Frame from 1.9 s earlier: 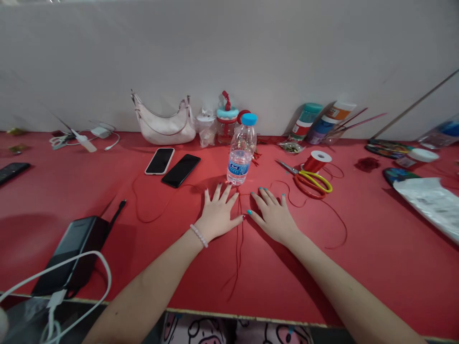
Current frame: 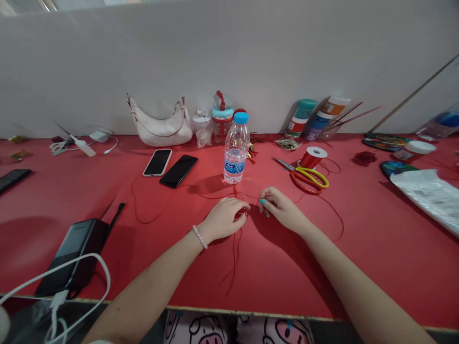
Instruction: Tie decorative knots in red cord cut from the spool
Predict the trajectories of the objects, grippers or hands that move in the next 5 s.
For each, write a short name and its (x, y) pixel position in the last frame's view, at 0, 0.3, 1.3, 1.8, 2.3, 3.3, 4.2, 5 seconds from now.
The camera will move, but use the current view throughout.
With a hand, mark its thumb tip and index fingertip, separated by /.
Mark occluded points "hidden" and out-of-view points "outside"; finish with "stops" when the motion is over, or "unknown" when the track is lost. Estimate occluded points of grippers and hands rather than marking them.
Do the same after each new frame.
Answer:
left hand: (245, 215)/(252, 211) (256, 223)/(257, 214) (168, 213)/(169, 212) (140, 205)/(132, 211) (129, 191)/(132, 190) (206, 257)/(209, 261) (216, 245)/(230, 236) (220, 236)/(231, 229)
right hand: (261, 201)/(262, 202) (263, 202)/(258, 200) (272, 192)/(271, 188) (273, 193)/(269, 189) (270, 197)/(265, 194) (268, 199)/(262, 196) (244, 215)/(246, 213) (250, 209)/(248, 212)

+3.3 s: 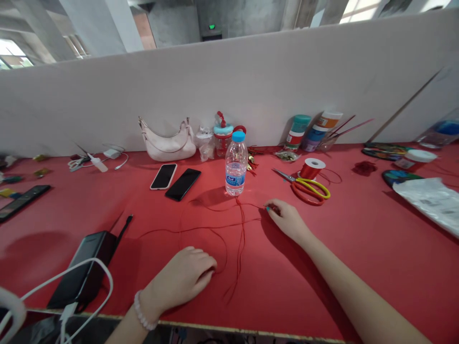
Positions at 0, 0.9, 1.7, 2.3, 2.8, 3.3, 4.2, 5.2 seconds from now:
left hand: (210, 271)/(213, 274) (219, 258)/(233, 249) (223, 248)/(234, 241) (231, 239)/(236, 233) (231, 238)/(237, 233) (232, 236)/(237, 233) (226, 234)/(229, 217) (227, 234)/(231, 217)
right hand: (270, 211)/(264, 208) (246, 227)/(249, 225) (253, 221)/(251, 224) (257, 217)/(251, 218) (256, 218)/(251, 219) (262, 212)/(258, 215) (283, 196)/(279, 192) (258, 163)/(254, 165)

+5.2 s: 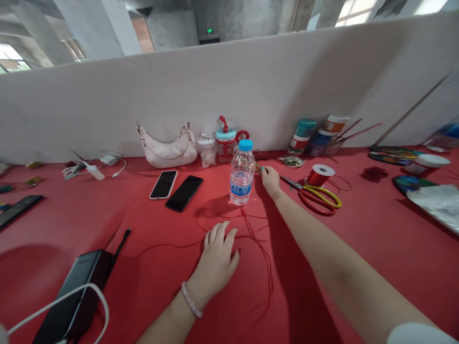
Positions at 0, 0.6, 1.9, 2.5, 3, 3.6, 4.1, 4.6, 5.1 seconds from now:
gold ornament with red tassel: (258, 170) (258, 171) (444, 272) (444, 288) (444, 288) hidden hidden hidden hidden
left hand: (233, 250)/(237, 230) (233, 250)/(237, 230) (235, 253)/(240, 234) (227, 246)/(220, 221) (214, 237)/(195, 220) (223, 239)/(209, 218) (225, 241)/(215, 219) (220, 236)/(210, 218) (228, 241)/(222, 221)
right hand: (262, 169)/(258, 170) (258, 172)/(259, 169) (458, 251)/outside (316, 258)/(309, 228) (304, 233)/(316, 217) (292, 237)/(292, 217) (297, 234)/(300, 216) (303, 230)/(314, 216) (276, 268)/(259, 252)

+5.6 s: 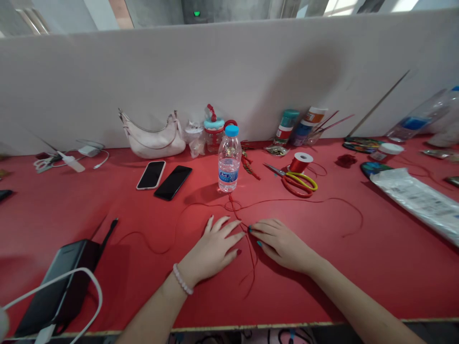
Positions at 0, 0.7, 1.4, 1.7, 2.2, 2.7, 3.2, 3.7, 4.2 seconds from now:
left hand: (237, 249)/(246, 235) (241, 257)/(250, 245) stops
right hand: (262, 241)/(248, 235) (264, 242)/(250, 239) (263, 243)/(251, 241) (263, 243)/(251, 241) (263, 242)/(251, 241) (262, 240)/(252, 240) (253, 187)/(249, 183) (261, 170)/(256, 172) (263, 168)/(259, 170)

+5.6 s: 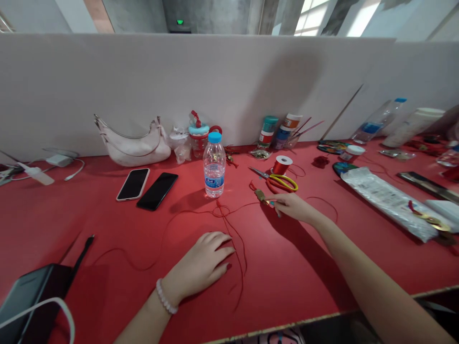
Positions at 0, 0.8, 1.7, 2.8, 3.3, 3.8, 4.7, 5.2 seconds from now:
gold pendant with red loop and tassel: (260, 195) (248, 184) (235, 172) stops
left hand: (228, 263)/(236, 252) (228, 263)/(236, 252) (226, 261)/(233, 247) (200, 231)/(195, 214) (195, 227)/(189, 213) (222, 226)/(207, 208) (223, 228)/(197, 208) (223, 228)/(196, 208)
right hand: (275, 204)/(262, 201) (257, 193)/(249, 189) (239, 183)/(239, 173) (249, 224)/(240, 208) (250, 215)/(247, 202) (228, 228)/(223, 208) (236, 213)/(233, 202) (238, 210)/(237, 200)

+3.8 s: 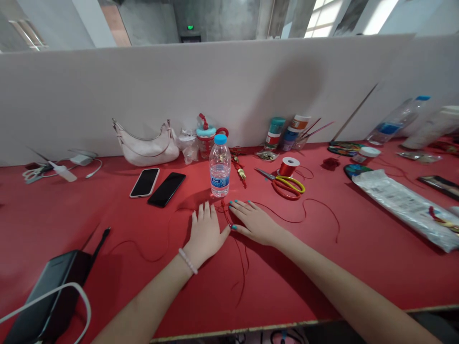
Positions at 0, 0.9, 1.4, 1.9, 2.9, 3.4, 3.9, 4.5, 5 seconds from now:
left hand: (226, 225)/(212, 207) (228, 228)/(203, 207) (227, 227)/(202, 207) (227, 228)/(202, 207) (240, 242)/(231, 214) (240, 244)/(232, 215) (242, 248)/(234, 217) (247, 267)/(243, 225) (256, 299)/(257, 246)
right hand: (232, 227)/(227, 208) (240, 213)/(238, 202) (242, 210)/(242, 201) (240, 215)/(242, 201) stops

